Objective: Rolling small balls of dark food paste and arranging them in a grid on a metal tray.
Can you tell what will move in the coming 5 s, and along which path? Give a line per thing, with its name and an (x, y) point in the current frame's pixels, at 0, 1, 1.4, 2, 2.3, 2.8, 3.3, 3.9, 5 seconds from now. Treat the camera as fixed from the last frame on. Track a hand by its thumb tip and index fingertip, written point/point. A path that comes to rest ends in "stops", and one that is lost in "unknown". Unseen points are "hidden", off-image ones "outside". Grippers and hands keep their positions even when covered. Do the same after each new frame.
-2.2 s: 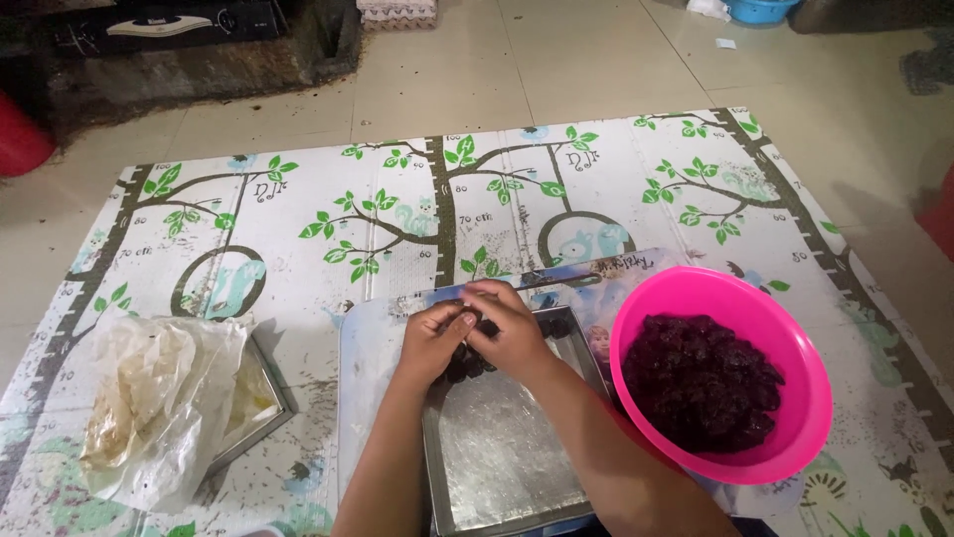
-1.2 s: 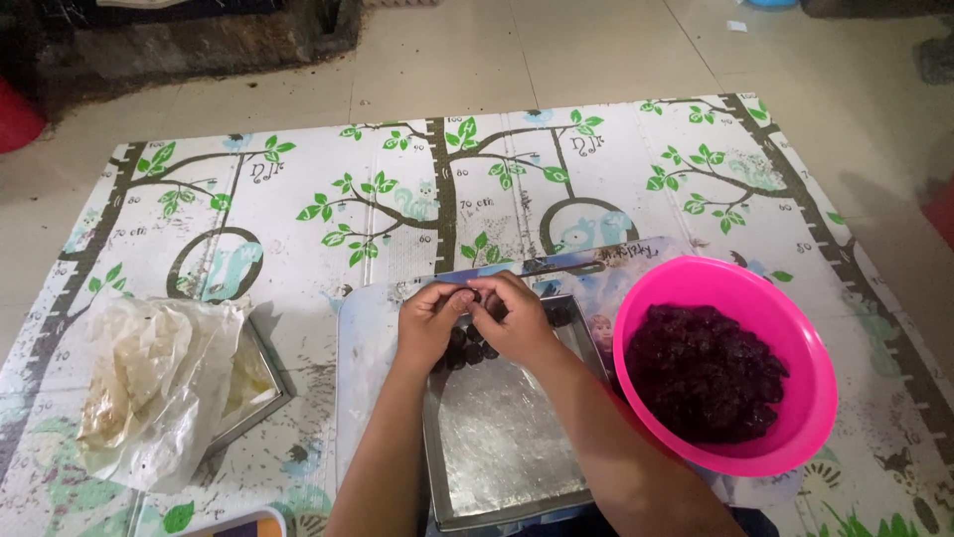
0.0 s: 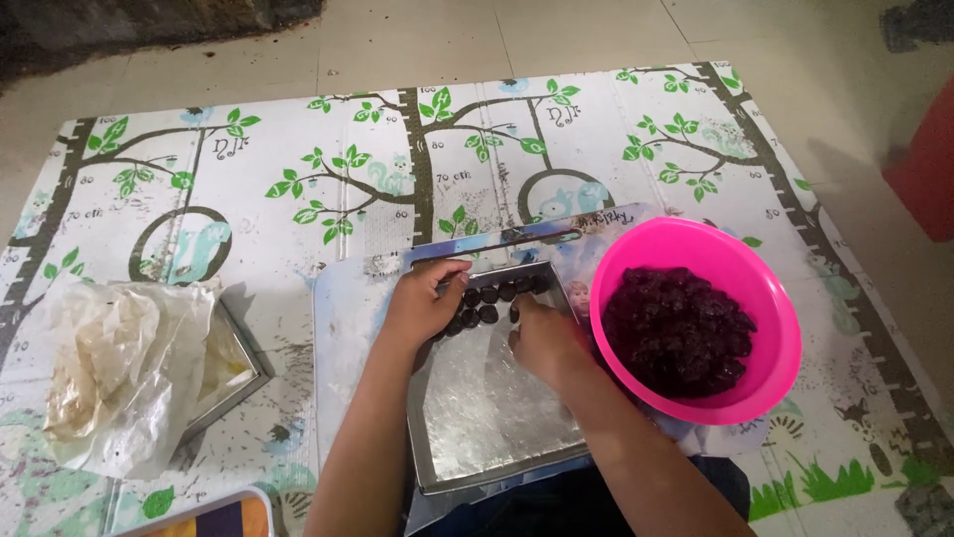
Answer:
left hand: (460, 279)/(468, 269) (460, 279)/(468, 266) (463, 282)/(469, 266) (463, 281)/(471, 268) (465, 283)/(472, 272) (466, 285)/(472, 271) (468, 287)/(473, 275) (468, 283)/(472, 268) (463, 274)/(457, 249)
right hand: (519, 338)/(519, 314) (490, 332)/(496, 310) (653, 311)/(649, 282) (643, 306)/(635, 289) (671, 311)/(655, 301) (676, 311)/(665, 288) (688, 313)/(677, 304) (636, 314)/(614, 325) (460, 274)/(450, 241)

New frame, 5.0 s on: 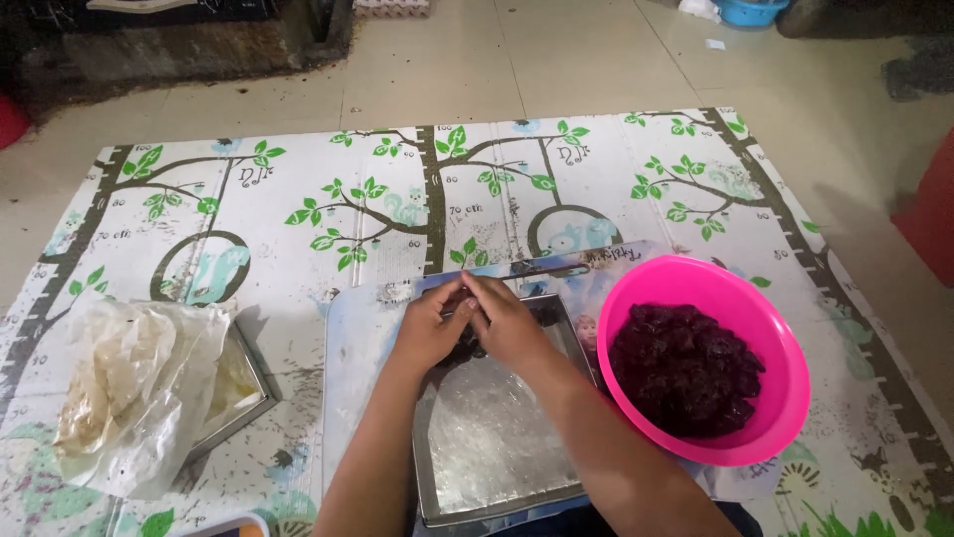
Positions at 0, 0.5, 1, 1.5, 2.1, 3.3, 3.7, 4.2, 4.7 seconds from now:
small dark paste ball: hidden hidden hidden (465, 298) (467, 296) (468, 297) (468, 297) (506, 287) (502, 293)
left hand: (473, 303)/(469, 279) (465, 297)/(473, 307) (468, 301)/(472, 317) (458, 293)/(471, 299) (464, 293)/(459, 272) (463, 296)/(470, 305) (468, 299)/(469, 284) (450, 285)/(461, 290) (457, 293)/(465, 277)
right hand: (471, 303)/(462, 272) (464, 316)/(463, 281) (467, 311)/(463, 288) (469, 306)/(469, 287) (473, 306)/(470, 289) (470, 310)/(463, 282) (476, 303)/(471, 288) (500, 284)/(500, 277) (495, 301)/(495, 281)

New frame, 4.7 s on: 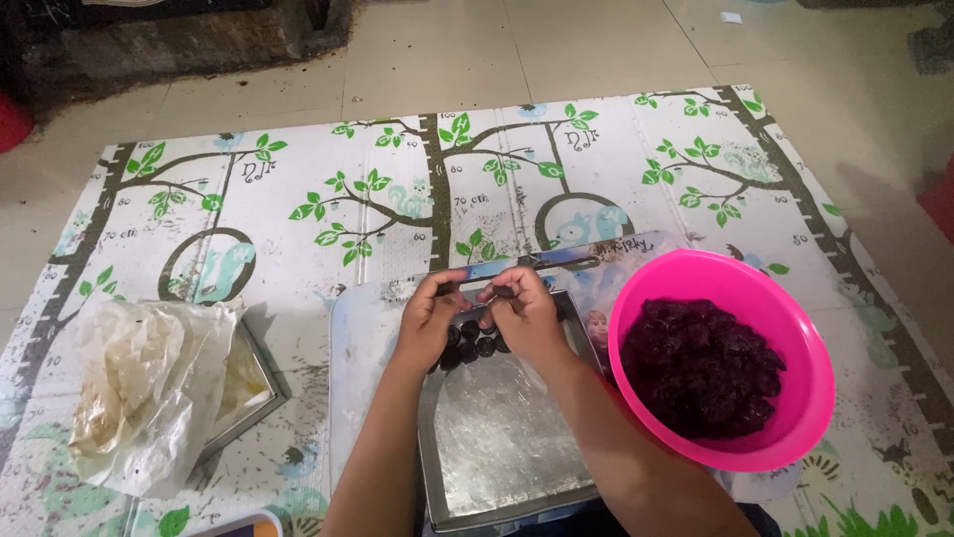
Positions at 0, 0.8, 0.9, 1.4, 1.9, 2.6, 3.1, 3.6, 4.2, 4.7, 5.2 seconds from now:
small dark paste ball: (502, 292) hidden hidden hidden hidden hidden (474, 301) stops
left hand: (455, 293)/(464, 276) (451, 285)/(468, 294) (456, 287)/(470, 291) (471, 303)/(472, 295) (466, 300)/(477, 298) (472, 306)/(479, 319) (477, 304)/(481, 321) (477, 304)/(475, 319) (475, 305)/(472, 280) (467, 296)/(468, 288) (477, 304)/(476, 298)
right hand: (495, 300)/(494, 280) (661, 277)/(618, 279) (639, 266)/(601, 282) (481, 332)/(462, 266) (467, 306)/(460, 289) (473, 318)/(464, 293) (471, 316)/(472, 294) (467, 322)/(463, 295) (484, 301)/(479, 283) stops

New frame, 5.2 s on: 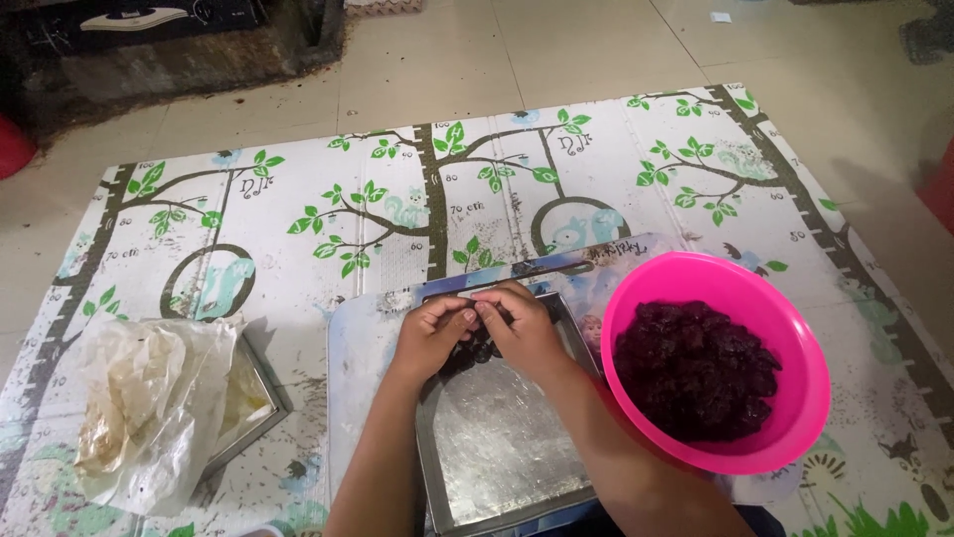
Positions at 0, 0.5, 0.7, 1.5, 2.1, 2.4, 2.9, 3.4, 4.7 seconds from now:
small dark paste ball: (473, 304) (473, 304) (472, 304) (473, 303) (474, 304) (475, 305) (505, 302) (534, 341) (536, 346)
left hand: (472, 313)/(472, 306) (464, 305)/(464, 291) (462, 304)/(465, 297) (475, 318)/(468, 295) (467, 307)/(469, 299) (468, 308)/(467, 294) (462, 305)/(453, 275) (465, 310)/(457, 279) (470, 312)/(471, 293)
right hand: (481, 307)/(471, 299) (478, 315)/(478, 289) (476, 318)/(477, 288) (484, 308)/(484, 295) (481, 309)/(478, 300) (487, 310)/(480, 302) (510, 302)/(496, 294) (535, 374)/(538, 335) (658, 384)/(650, 343)

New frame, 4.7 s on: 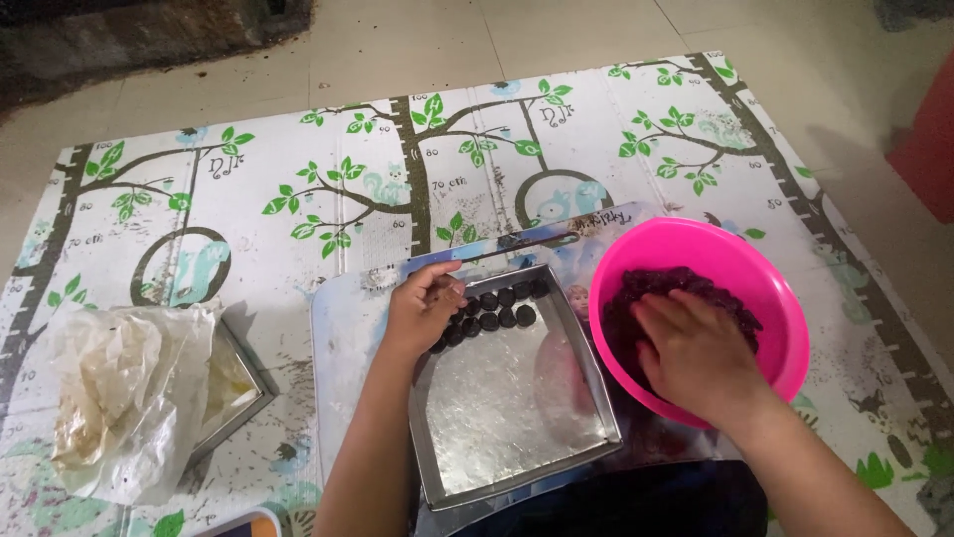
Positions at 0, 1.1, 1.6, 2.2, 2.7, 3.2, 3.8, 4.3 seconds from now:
right hand: (645, 347)/(637, 308) (670, 337)/(657, 322) (643, 342)/(630, 316) (664, 363)/(651, 348) (671, 364)/(661, 369) (705, 352)/(692, 350) (721, 325)/(696, 328) (703, 312)/(694, 314)

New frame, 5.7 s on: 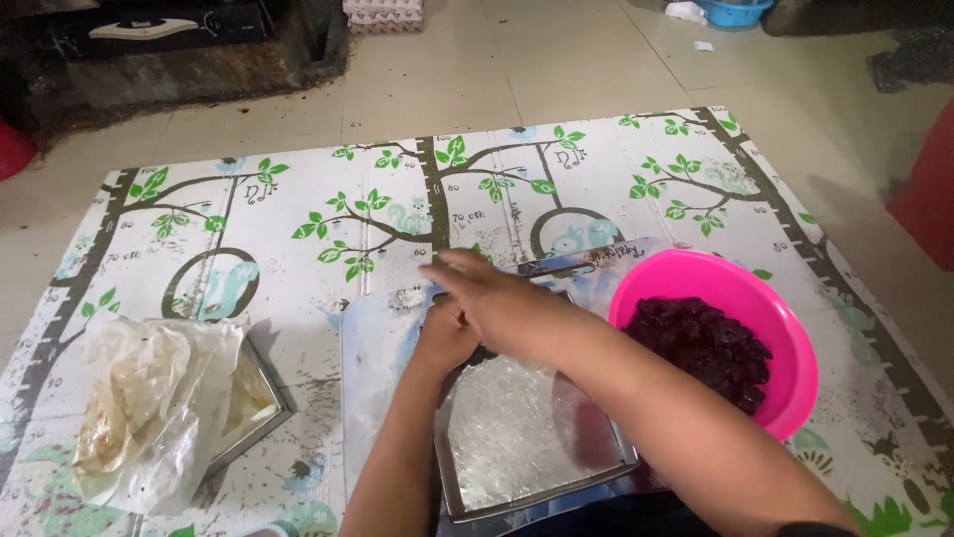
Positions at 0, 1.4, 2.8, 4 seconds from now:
small dark paste ball: hidden hidden (480, 299) (518, 290)
left hand: (484, 314)/(483, 316) (478, 315)/(485, 288) (480, 303)/(470, 299) (485, 304)/(490, 302)
right hand: (480, 304)/(419, 267) (499, 305)/(515, 338) (486, 319)/(483, 290) (513, 295)/(513, 283)

